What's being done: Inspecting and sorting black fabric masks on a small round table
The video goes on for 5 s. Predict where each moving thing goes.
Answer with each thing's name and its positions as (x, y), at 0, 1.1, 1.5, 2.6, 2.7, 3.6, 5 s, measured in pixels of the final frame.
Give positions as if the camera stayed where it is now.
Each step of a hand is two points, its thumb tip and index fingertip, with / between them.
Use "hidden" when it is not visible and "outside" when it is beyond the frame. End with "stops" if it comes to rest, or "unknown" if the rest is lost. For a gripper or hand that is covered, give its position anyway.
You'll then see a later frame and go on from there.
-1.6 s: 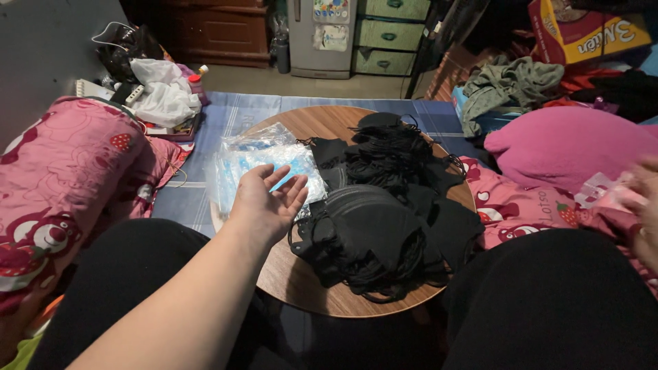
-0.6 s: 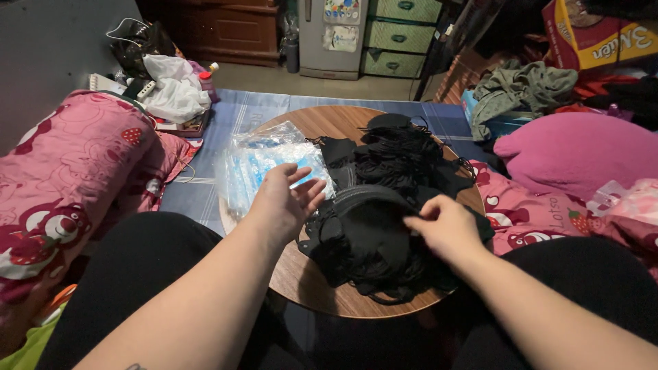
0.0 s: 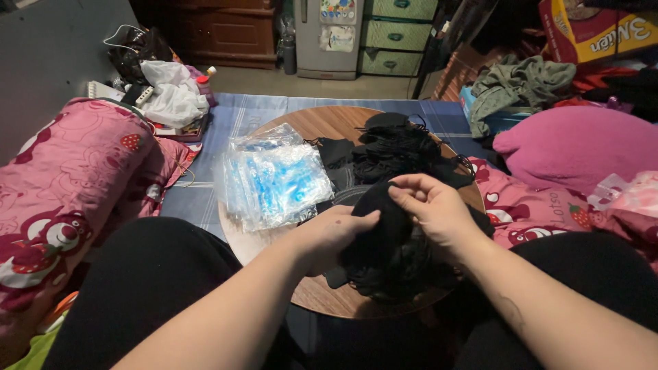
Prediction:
black fabric mask: (378, 224) (352, 202) (352, 205) (351, 205) (351, 205) (348, 205) hidden
black fabric mask: hidden (454, 225) (452, 227) (452, 221) (452, 221) (430, 180) (375, 222)
left hand: (388, 209)/(383, 230) (350, 181)/(349, 195) (350, 184)/(349, 198) (348, 186)/(348, 200) (347, 186)/(348, 201) (345, 184)/(345, 199) (388, 207)/(385, 205)
right hand: (392, 192)/(396, 180) (452, 213)/(467, 221) (452, 211)/(467, 206) (447, 213)/(456, 215) (446, 213)/(454, 217) (449, 154)/(452, 153) (379, 201)/(386, 180)

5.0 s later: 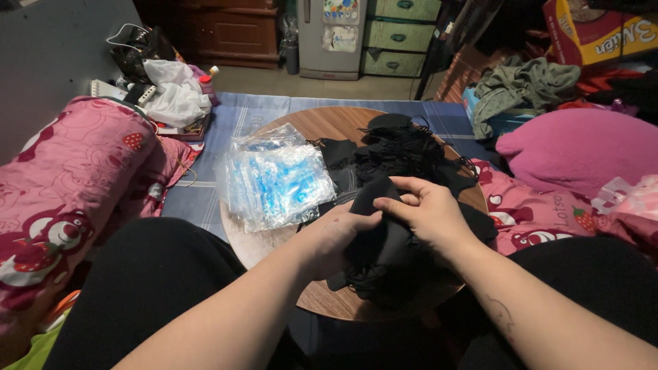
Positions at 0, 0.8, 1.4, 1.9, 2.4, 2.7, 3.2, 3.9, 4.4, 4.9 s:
black fabric mask: (378, 224) (372, 219) (365, 218) (363, 221) (360, 224) (358, 220) (343, 212) hidden hidden hidden
black fabric mask: hidden hidden hidden (459, 220) (456, 208) (455, 203) (381, 192) (370, 223) stops
left hand: (391, 209)/(388, 206) (370, 199)/(369, 204) (367, 197)/(364, 200) (364, 202)/(364, 206) (360, 206)/(364, 211) (354, 202)/(351, 202) (356, 198)/(351, 201) (352, 178)/(371, 208) (373, 193)/(361, 200) (358, 199)/(359, 205)
right hand: (382, 203)/(389, 181) (448, 202)/(455, 203) (447, 221)/(472, 224) (459, 219)/(475, 207) (459, 209)/(464, 203) (474, 177)/(488, 179) (402, 176)/(400, 163) (375, 203)/(381, 198) (372, 207)/(379, 201) (385, 200)/(393, 198)

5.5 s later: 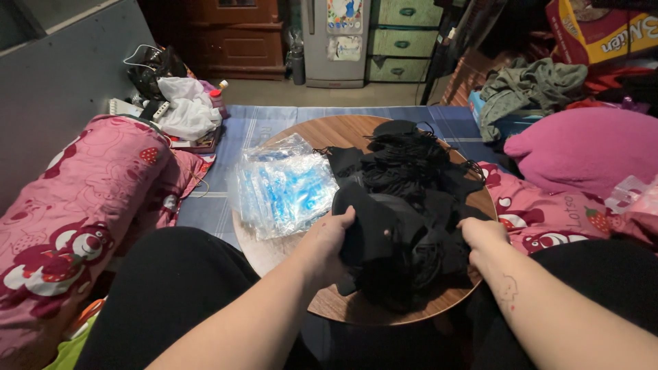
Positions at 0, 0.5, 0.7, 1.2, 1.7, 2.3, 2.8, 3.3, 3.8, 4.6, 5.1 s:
black fabric mask: (471, 219) (466, 211) (469, 202) (395, 189) (371, 221) (372, 229) stops
left hand: (349, 210)/(361, 210) (354, 198)/(349, 206) (355, 198)/(349, 208) (354, 203)/(351, 213) (343, 183)/(364, 205) (372, 203)/(364, 209) (372, 207)/(366, 211) (372, 209)/(368, 214) (364, 207)/(359, 213) stops
right hand: (460, 227)/(482, 231) (462, 210)/(474, 215) (480, 193)/(488, 196) (415, 183)/(411, 175) (384, 206)/(388, 197) (381, 214)/(388, 207) (373, 218)/(382, 203) (378, 208)/(374, 202) (438, 221)/(451, 210) (456, 201)/(460, 204) (446, 221)/(462, 210)

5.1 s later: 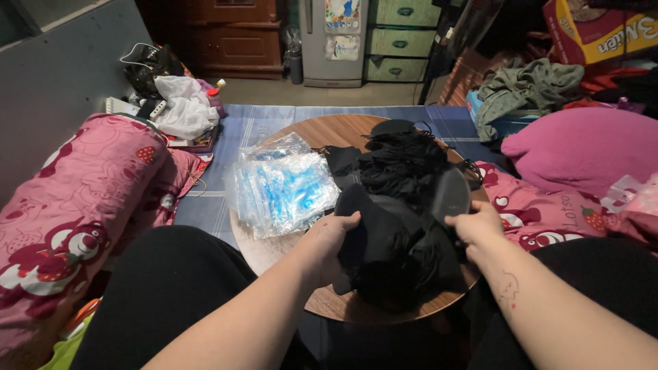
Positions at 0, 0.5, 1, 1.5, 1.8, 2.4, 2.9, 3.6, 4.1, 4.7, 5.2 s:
black fabric mask: (451, 197) (459, 141) (383, 232) (379, 233) (379, 232) (375, 228) (373, 227) (368, 227) (349, 217) hidden hidden
black fabric mask: hidden hidden hidden hidden hidden hidden (468, 213) (474, 192) (397, 194) (374, 207) (370, 216)
left hand: (363, 206)/(357, 212) (353, 215)/(363, 223) (377, 221)/(366, 224) (381, 204)/(374, 216) (380, 215)/(376, 214) (373, 210)/(368, 213) (372, 207)/(368, 211) (366, 214)/(359, 213) (354, 206)/(350, 208) (375, 213)/(376, 205) (327, 188)/(372, 203)
right hand: (447, 218)/(464, 207) (487, 148)/(503, 132) (380, 208)/(388, 191) (374, 207)/(384, 193) (373, 206)/(385, 194) (391, 192)/(392, 185) (461, 228)/(472, 223) (481, 189)/(482, 190) (416, 172)/(416, 168) (382, 196)/(386, 192) (373, 210)/(379, 202)

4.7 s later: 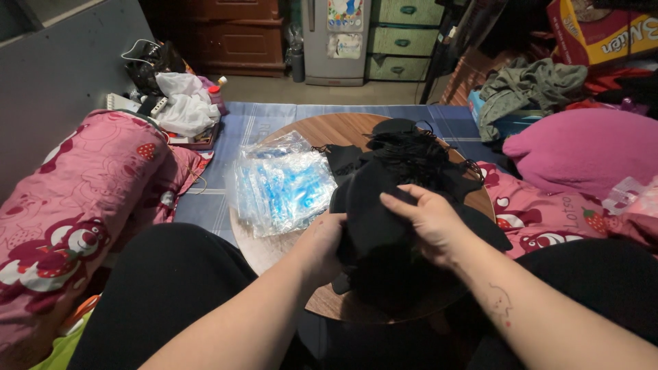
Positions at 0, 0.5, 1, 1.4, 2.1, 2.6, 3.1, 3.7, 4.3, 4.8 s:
black fabric mask: (374, 208) (369, 217) (370, 221) (366, 220) (364, 219) (365, 219) (366, 222) stops
black fabric mask: (483, 228) (483, 228) (483, 228) (483, 228) (478, 220) (476, 216) (476, 215) (475, 216) (472, 199) (444, 157)
left hand: (375, 214)/(376, 205) (326, 188)/(372, 204) (374, 203)/(368, 208) (365, 200)/(361, 207) (359, 197)/(355, 203) (359, 199)/(353, 201) (361, 202)/(354, 203) (364, 205)/(355, 204) (365, 207)/(356, 208) (362, 206)/(352, 209)
right hand: (382, 196)/(386, 193) (373, 210)/(379, 203) (370, 215)/(377, 205) (376, 207)/(385, 201) (453, 210)/(480, 225) (456, 211)/(478, 224) (459, 234)/(521, 217) (472, 228)/(504, 211) (468, 204)/(480, 210) (448, 168)/(462, 162)

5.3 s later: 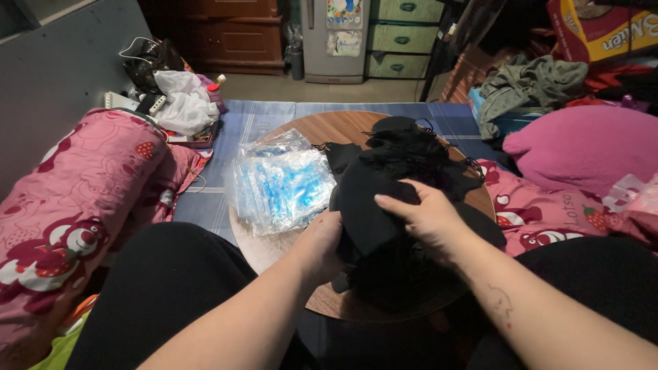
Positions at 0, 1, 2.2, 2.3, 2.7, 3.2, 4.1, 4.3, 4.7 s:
black fabric mask: (370, 203) (368, 216) (368, 217) (365, 217) (362, 218) (363, 220) (363, 219) (346, 209) hidden
black fabric mask: (480, 224) (480, 224) hidden hidden (466, 220) (466, 221) (428, 167) (391, 194) (373, 217)
left hand: (357, 212)/(367, 211) (367, 193)/(360, 201) (359, 196)/(351, 203) (358, 195)/(351, 203) (356, 196)/(346, 203) (361, 198)/(347, 206) (359, 199)/(349, 206) (362, 199)/(352, 209) (372, 207)/(371, 209)
right hand: (374, 199)/(383, 188) (367, 212)/(377, 210) (465, 188)/(483, 189) (482, 204)/(509, 221) (491, 214)/(495, 224) (464, 227)/(482, 229) (448, 154)/(469, 138) (411, 172)/(417, 167) (376, 196)/(379, 188)

